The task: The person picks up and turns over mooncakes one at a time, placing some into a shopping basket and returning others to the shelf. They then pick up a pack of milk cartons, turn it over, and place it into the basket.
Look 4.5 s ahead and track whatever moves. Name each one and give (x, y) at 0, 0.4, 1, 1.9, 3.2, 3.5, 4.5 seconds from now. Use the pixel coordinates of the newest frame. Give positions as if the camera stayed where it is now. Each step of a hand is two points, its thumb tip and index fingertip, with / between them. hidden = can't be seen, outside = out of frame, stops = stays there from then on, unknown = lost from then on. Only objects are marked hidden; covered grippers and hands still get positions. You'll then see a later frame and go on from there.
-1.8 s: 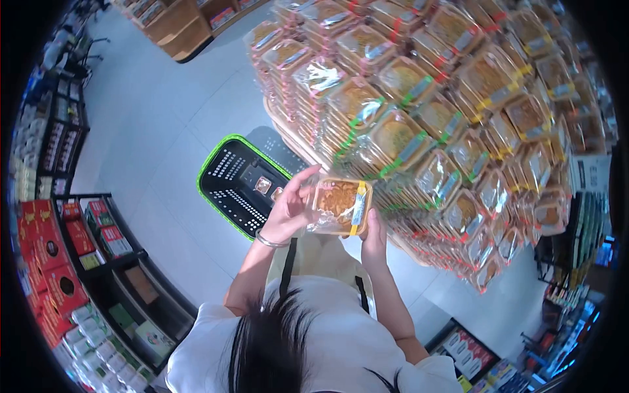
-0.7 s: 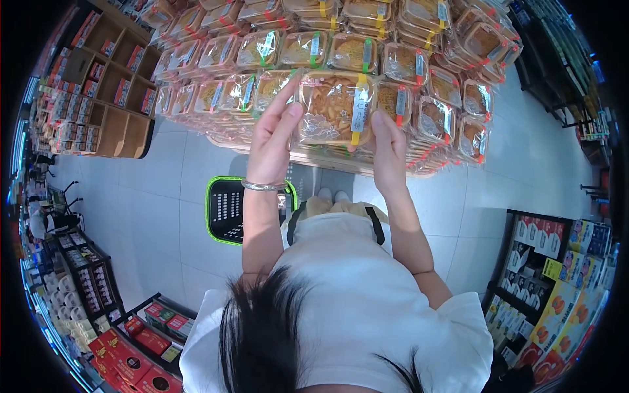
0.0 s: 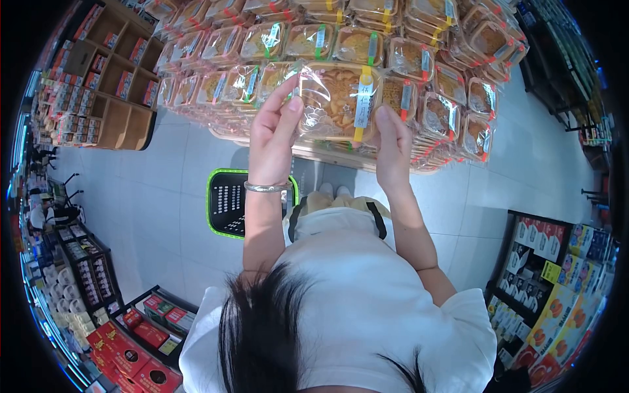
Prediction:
packaged mooncake with yellow stripe: (337, 101) (337, 103) (330, 107) (326, 110) (319, 111) (284, 122) (249, 149)
left hand: (300, 99)/(298, 80) (299, 101)/(299, 81) (289, 106)/(291, 87) (285, 110)/(286, 90) (281, 100)/(303, 92) (279, 111)/(328, 110) (214, 153)/(219, 134)
right hand: (379, 110)/(360, 102) (377, 113)/(360, 104) (370, 117)/(350, 117) (369, 117)/(348, 114) (352, 137)/(353, 103) (335, 151)/(321, 119) (271, 141)/(264, 141)

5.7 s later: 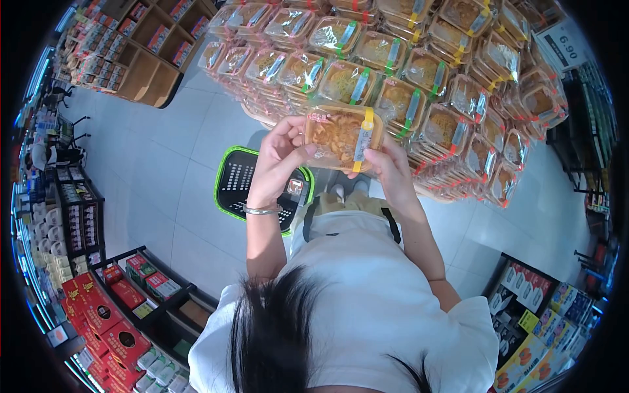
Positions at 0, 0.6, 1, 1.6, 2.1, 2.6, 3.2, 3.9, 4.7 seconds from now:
packaged mooncake with yellow stripe: (341, 139) (392, 136) (427, 132) (471, 42) (468, 23) (469, 19) (467, 21) (461, 23) (457, 23)
left hand: (314, 149)/(316, 120) (370, 135)/(378, 110) (411, 126)/(418, 105) (463, 38)/(468, 16) (463, 16)/outside (464, 12)/(486, 2) (464, 27)/(487, 8) (449, 31)/(467, 4) (440, 96)/(452, 77)
right hand: (366, 150)/(357, 123) (426, 141)/(410, 137) (459, 143)/(455, 126) (493, 66)/(494, 64) (493, 42)/(495, 45) (490, 36)/(492, 38) (488, 37)/(490, 40) (475, 44)/(488, 47) (467, 98)/(468, 96)

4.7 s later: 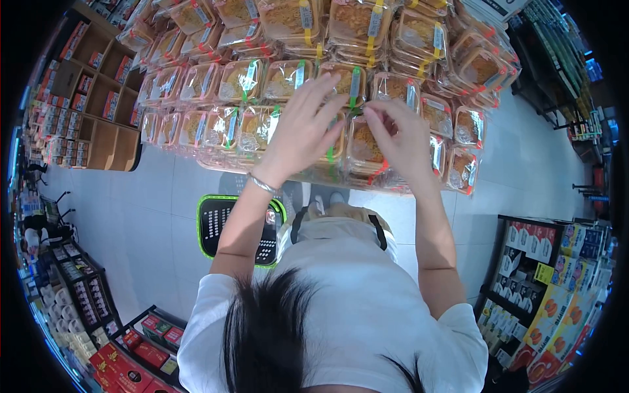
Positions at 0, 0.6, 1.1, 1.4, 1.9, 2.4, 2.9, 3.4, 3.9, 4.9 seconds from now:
packaged mooncake with red stripe: hidden hidden (271, 217) (271, 217) (271, 217) (271, 217) (268, 214) (269, 213) (266, 216) (235, 239)
left hand: (341, 122)/(347, 96) (295, 167)/(298, 143) (278, 213)/(265, 194) (262, 246)/(251, 234) (259, 231)/(257, 229) (271, 222)/(271, 226) (272, 218)/(274, 222) (273, 217)/(275, 221) (269, 219)/(271, 220) (241, 253)/(243, 251)
right hand: (371, 113)/(375, 107) (343, 169)/(342, 147) (282, 214)/(273, 201) (260, 242)/(256, 237) (261, 228)/(260, 226) (260, 222)/(257, 221) (262, 223)/(259, 223) (265, 224)/(262, 223) (264, 224)/(262, 223) (255, 214)/(257, 223)

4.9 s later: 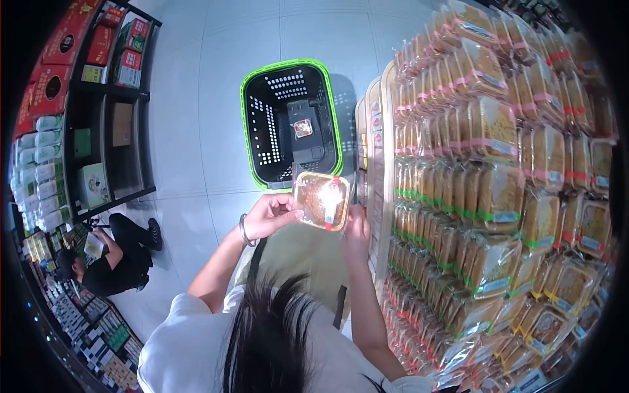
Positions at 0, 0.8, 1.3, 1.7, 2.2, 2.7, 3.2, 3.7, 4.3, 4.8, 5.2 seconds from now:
packaged mooncake with red stripe: (320, 200) (471, 367) outside outside outside outside outside outside outside (501, 387) (497, 389)
left hand: (299, 213)/(302, 212) (426, 372)/(416, 365) outside/(531, 378) outside/(518, 386) outside unknown
right hand: (358, 209)/(340, 205) (472, 383)/(502, 352) outside/(519, 390) outside/(515, 392) outside outside outside/(510, 389) outside outside outside/(498, 378) outside/(492, 380)

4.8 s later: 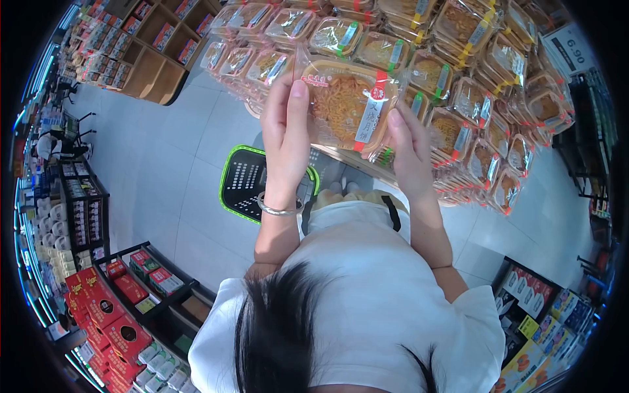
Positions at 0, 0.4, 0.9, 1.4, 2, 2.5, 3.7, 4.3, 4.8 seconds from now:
packaged mooncake with red stripe: (347, 106) (355, 109) (363, 108) (360, 100) (360, 61) outside outside stops
left hand: (297, 83)/(311, 76) (317, 91)/(320, 78) (335, 106)/(329, 79) (333, 89)/(316, 56) (376, 94)/(334, 20) outside outside outside (371, 0)/outside
right hand: (393, 111)/(371, 103) (400, 109)/(377, 109) (409, 109)/(383, 110) (393, 110)/(382, 101) (376, 79)/(385, 60) (361, 10)/outside (378, 92)/(382, 72) (387, 106)/(388, 85) (380, 106)/(382, 89)

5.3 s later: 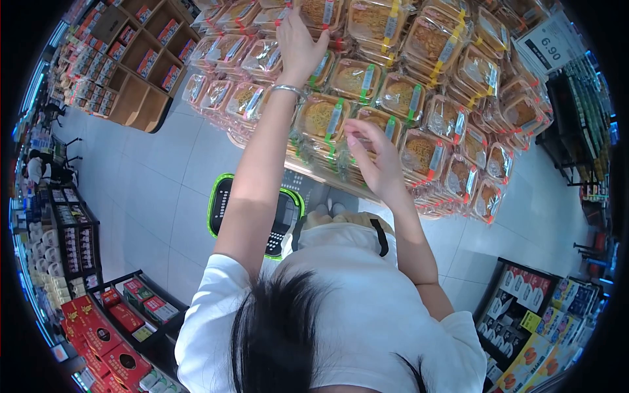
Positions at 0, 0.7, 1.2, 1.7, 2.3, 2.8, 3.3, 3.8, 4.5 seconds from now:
packaged mooncake with pink stripe: hidden (266, 207) (266, 207) (266, 207) (266, 207) (266, 206) (261, 210) (261, 223) (285, 184)
left hand: (327, 30)/(300, 7) (297, 190)/(296, 180) (299, 246)/(293, 239) (296, 236)/(292, 231) (274, 220)/(273, 221) (270, 209)/(274, 216) (265, 215)/(266, 219) (268, 233)/(269, 231) (239, 183)/(266, 172)
right hand: (351, 141)/(351, 123) (307, 177)/(303, 172) (286, 229)/(287, 225) (293, 230)/(296, 230) (278, 211)/(276, 210) (280, 208)/(278, 208) (278, 209)/(276, 208) (269, 205)/(264, 200) (331, 167)/(316, 152)

